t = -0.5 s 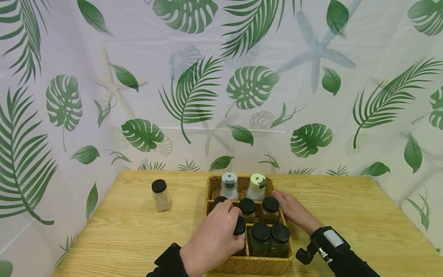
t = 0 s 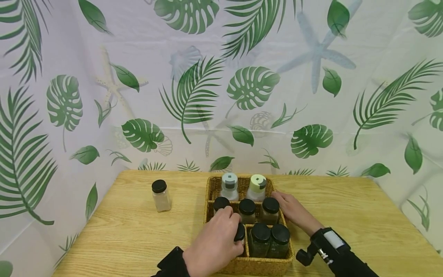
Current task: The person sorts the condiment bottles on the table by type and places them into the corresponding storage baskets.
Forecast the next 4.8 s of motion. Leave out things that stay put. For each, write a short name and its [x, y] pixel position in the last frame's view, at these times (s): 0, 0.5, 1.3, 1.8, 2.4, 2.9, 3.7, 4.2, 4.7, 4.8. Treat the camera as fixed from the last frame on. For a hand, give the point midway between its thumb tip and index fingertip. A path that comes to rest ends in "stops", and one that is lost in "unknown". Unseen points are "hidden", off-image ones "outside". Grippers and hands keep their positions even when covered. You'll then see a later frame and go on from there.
black-lidded glass jar of pale seasoning: [161, 195] [161, 195] [162, 196] [163, 196] [163, 196] [168, 199] [186, 204] [203, 215] [217, 224] [218, 227]
left hand: [246, 224] [248, 223] [183, 178] [174, 181] [174, 182] [180, 183] [198, 188] [215, 199] [228, 206] [229, 209]

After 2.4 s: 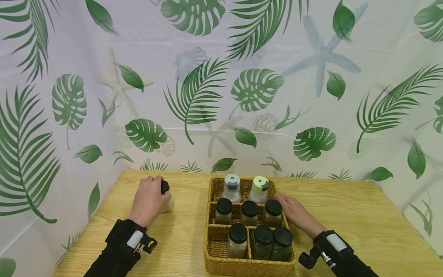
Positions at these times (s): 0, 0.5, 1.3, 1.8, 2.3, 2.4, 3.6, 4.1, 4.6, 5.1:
black-lidded glass jar of pale seasoning: [237, 242] [237, 242] [237, 242] [237, 242] [237, 242] [237, 242] [237, 242] [237, 242] [237, 242] [235, 221]
black-lidded glass jar of pale seasoning: [166, 196] [171, 199] [189, 205] [207, 215] [220, 226] [222, 228] [219, 240] [218, 238] [218, 238] [218, 219]
wicker divided basket of condiment bottles: [248, 229] [248, 229] [248, 229] [248, 229] [248, 229] [248, 229] [248, 229] [248, 229] [249, 226] [247, 211]
left hand: [176, 182] [183, 184] [201, 189] [218, 200] [231, 207] [232, 210] [229, 209] [216, 207] [217, 206] [217, 193]

